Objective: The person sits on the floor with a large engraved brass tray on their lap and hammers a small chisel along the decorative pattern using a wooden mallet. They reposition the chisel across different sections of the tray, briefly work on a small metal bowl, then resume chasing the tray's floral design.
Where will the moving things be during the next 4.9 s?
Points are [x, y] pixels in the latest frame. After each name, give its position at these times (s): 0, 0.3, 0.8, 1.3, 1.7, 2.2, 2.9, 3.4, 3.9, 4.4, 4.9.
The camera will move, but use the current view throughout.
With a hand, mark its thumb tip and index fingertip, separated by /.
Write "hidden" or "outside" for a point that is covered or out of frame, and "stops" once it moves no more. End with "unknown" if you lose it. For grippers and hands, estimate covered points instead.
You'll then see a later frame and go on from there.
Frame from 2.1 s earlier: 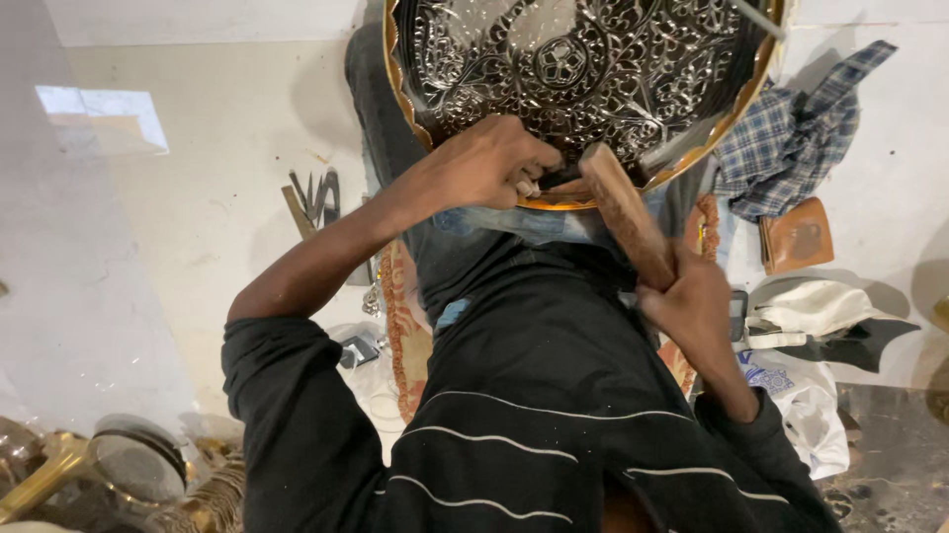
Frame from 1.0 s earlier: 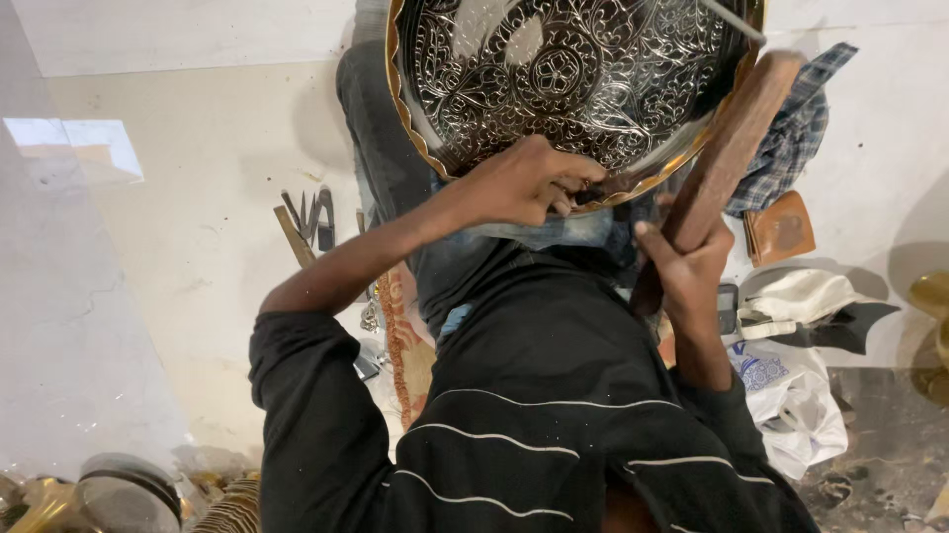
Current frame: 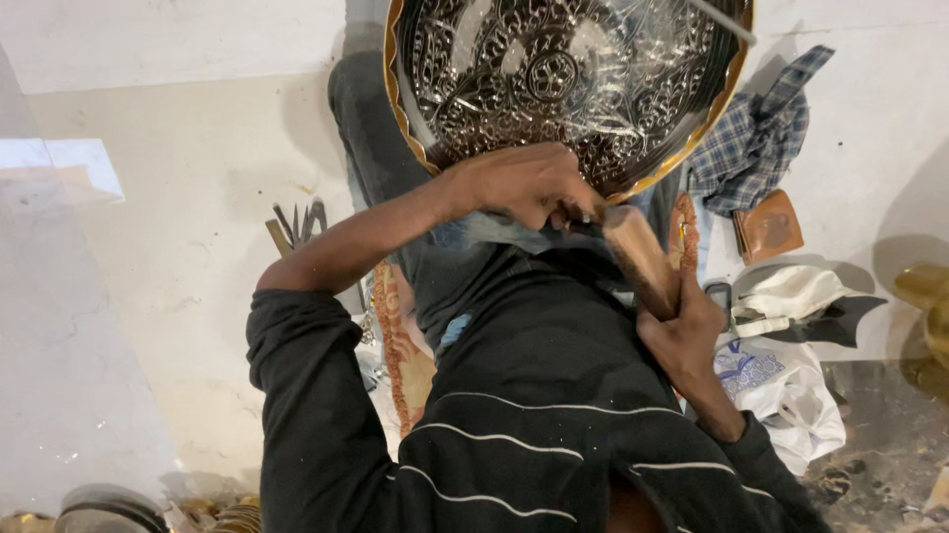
wooden mallet stick: [645, 264] [719, 294] [694, 298] [730, 299] [729, 310] [804, 326] [749, 279] [827, 275] [748, 264] [823, 272] [769, 268]
small dark chisel: [584, 227] [625, 236] [666, 258] [679, 269] [698, 277] [722, 270] [697, 245] [709, 238] [706, 238] [712, 245] [712, 250]
left hand: [566, 218]/[605, 223] [592, 220]/[634, 231] [630, 246]/[687, 250] [647, 255]/[688, 260] [660, 256]/[709, 265] [684, 251]/[736, 256] [647, 228]/[678, 233] [660, 232]/[723, 222] [660, 242]/[708, 229] [664, 248]/[715, 233] [670, 256]/[715, 243]
right hand: [639, 299]/[662, 275] [686, 293]/[709, 285] [698, 330]/[719, 313] [714, 336]/[736, 324] [724, 343]/[747, 332] [769, 332]/[777, 326] [752, 333]/[768, 307] [768, 309]/[776, 307] [747, 325]/[757, 306] [772, 311]/[785, 299] [761, 320]/[774, 302]

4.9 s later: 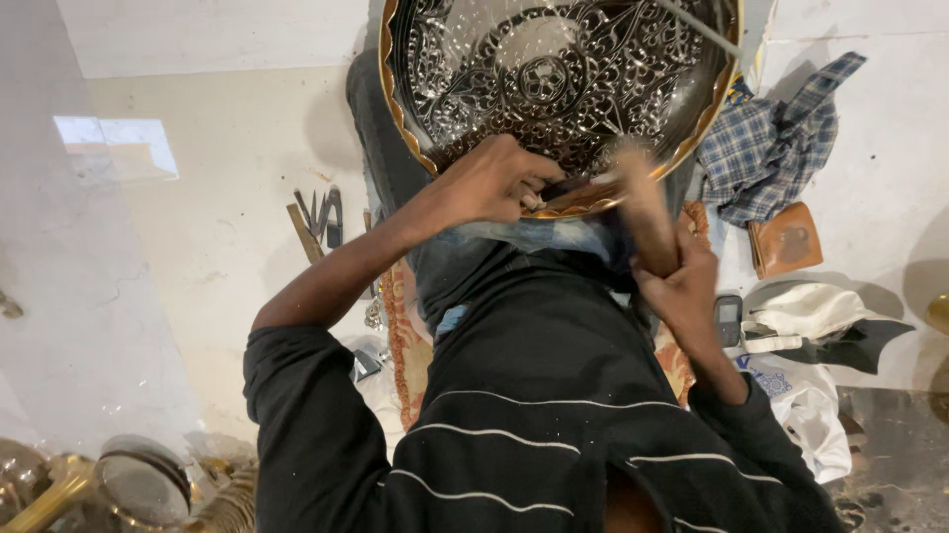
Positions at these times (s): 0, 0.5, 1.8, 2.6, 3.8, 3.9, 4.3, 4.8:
wooden mallet stick: [647, 210] [631, 217] [677, 206] [688, 169] [701, 160] [728, 140] [732, 157] [758, 206]
small dark chisel: [560, 188] [562, 200] [550, 173] [604, 187] [603, 196] [603, 195] [605, 196] [563, 194]
left hand: [522, 197]/[561, 181] [527, 210]/[559, 191] [561, 204]/[562, 164] [593, 204]/[609, 173] [583, 212]/[603, 183] [585, 212]/[605, 181] [590, 210]/[606, 181] [582, 213]/[572, 182]
right hand: [641, 263]/[655, 244] [636, 276]/[661, 242] [643, 279]/[654, 262] [760, 250]/[751, 173] [787, 238]/[757, 171] [791, 239]/[780, 143] [790, 251]/[779, 154] [722, 263]/[741, 246]

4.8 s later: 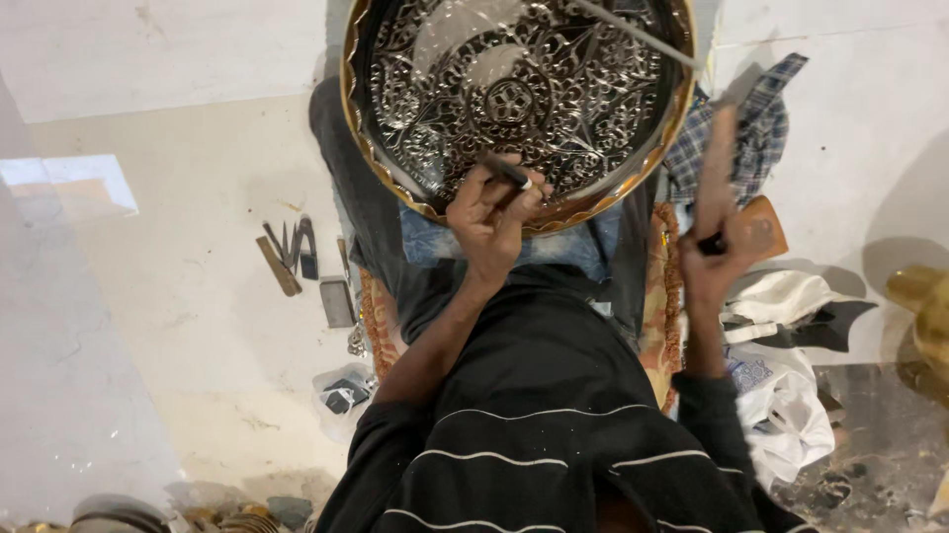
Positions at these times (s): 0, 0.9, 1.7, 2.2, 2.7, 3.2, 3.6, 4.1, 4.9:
wooden mallet stick: [716, 178] [677, 215] [687, 264] [687, 264] [674, 257] [680, 260] [703, 269] [616, 341] [428, 323]
small dark chisel: [507, 172] [302, 272] hidden hidden hidden [295, 243] [570, 314] [535, 387] [345, 348]
blue plaid cloth: [741, 141] [741, 141] [747, 128] [770, 155] [757, 144] stops
small grey rectangular block: [337, 303] hidden [285, 295] [311, 250] [309, 277] stops
left hand: [529, 190]/[515, 158] [311, 250]/[307, 249] [286, 291]/[255, 289] [325, 256]/[281, 237] [312, 286]/[275, 279] [299, 215]/[297, 206] [547, 327]/[575, 314] [424, 298]/[426, 286] [285, 339]/[310, 336]
right hand: [687, 238]/[703, 218] [654, 245]/[654, 220] [767, 150]/[767, 162] [752, 184]/[774, 160] [664, 227]/[686, 210] [658, 283]/[686, 281] [680, 311]/[666, 275] [564, 426]/[524, 324] [379, 446]/[324, 393]

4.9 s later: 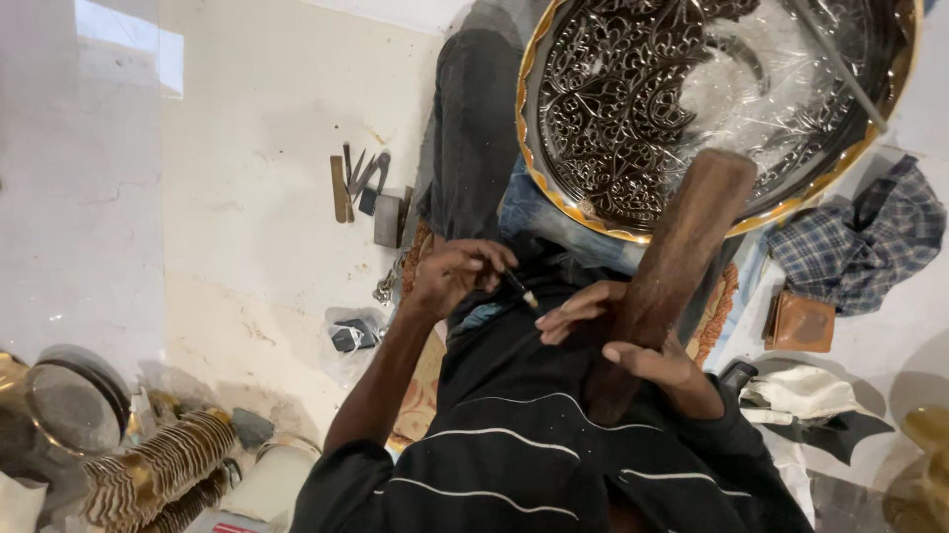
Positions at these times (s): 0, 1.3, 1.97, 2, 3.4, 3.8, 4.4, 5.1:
wooden mallet stick: [670, 281] [647, 330] [655, 327] [668, 339] [690, 292] [709, 264] hidden hidden
small dark chisel: [519, 287] [388, 164] [388, 164] [388, 164] [256, 20] [249, 23] [570, 193] [707, 305]
round grey metal disc: hidden hidden hidden hidden [303, 50] [317, 29] [689, 226] [763, 194]
small grey rectangular block: [389, 221] [368, 207] [355, 219] [350, 235] [335, 220] stops
left hand: [474, 264]/[495, 269] [384, 208]/[357, 189] [377, 196]/[361, 187] [381, 186]/[367, 179] [316, 41]/[252, 28] [295, 11]/[294, 32] [608, 191]/[620, 200] [731, 321]/[733, 301]
right hand: [610, 356]/[566, 307] [557, 406]/[530, 357] [563, 401]/[540, 339] [569, 397]/[550, 331] [701, 255]/[700, 267] [688, 257]/[727, 256] [716, 292]/[751, 288] [785, 209]/[808, 179]

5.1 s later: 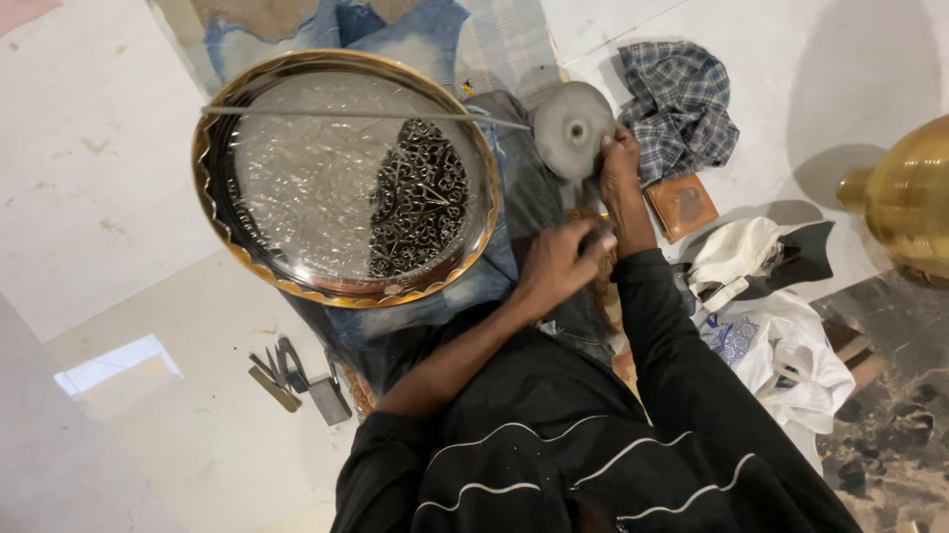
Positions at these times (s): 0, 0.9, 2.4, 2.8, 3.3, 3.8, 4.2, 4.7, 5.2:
small dark chisel: [592, 241] [616, 216] [590, 158] [577, 152] [569, 150] [564, 144] [561, 153] [553, 158] [547, 120]
round grey metal disc: [574, 130] [576, 132] [553, 125] [549, 126] [544, 124] [540, 120] stops
left hand: [615, 238]/[608, 222] [609, 207]/[612, 198] [562, 167]/[545, 118] [553, 169]/[553, 92] [545, 164]/[536, 83] [530, 143]/[536, 80] [534, 149]/[533, 83] [530, 166]/[532, 108] [530, 167]/[532, 106]
right hand: [597, 126]/[593, 97] [616, 186]/[601, 171] [587, 153]/[589, 129] [572, 148]/[577, 130] [565, 147]/[571, 132] [561, 134]/[564, 125] [553, 138]/[558, 123] [545, 144]/[553, 131] [547, 132]/[554, 126]

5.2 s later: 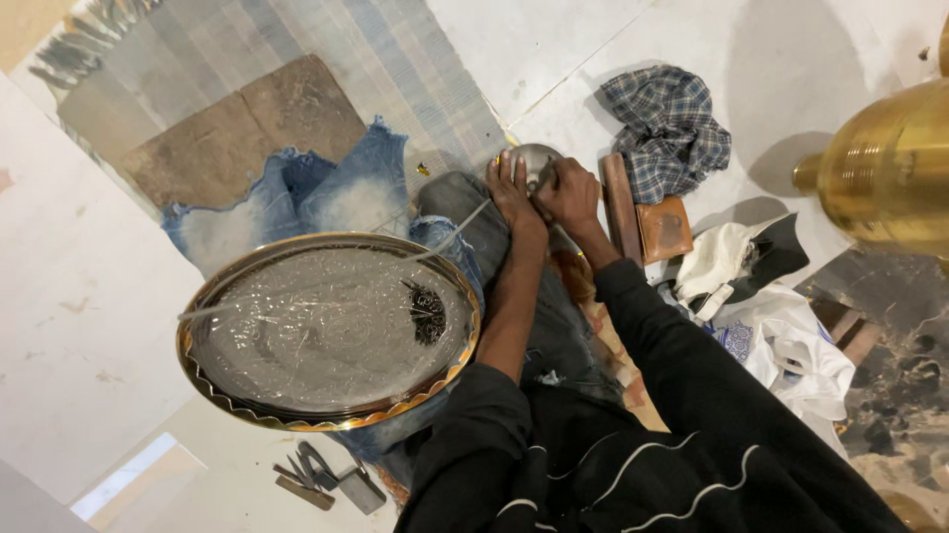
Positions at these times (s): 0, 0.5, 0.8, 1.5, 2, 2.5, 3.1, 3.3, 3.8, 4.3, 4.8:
small dark chisel: [547, 176] [559, 203] [543, 175] [544, 185] [540, 180] [553, 214] [533, 184] [551, 220] [550, 217] [536, 182] [538, 186]
right hand: [550, 186]/[554, 179] [547, 194]/[553, 185] [546, 183]/[555, 185] [540, 187]/[552, 187] [542, 187]/[550, 187] [538, 196]/[544, 185] [539, 185]/[543, 184] [534, 199]/[543, 189] stops

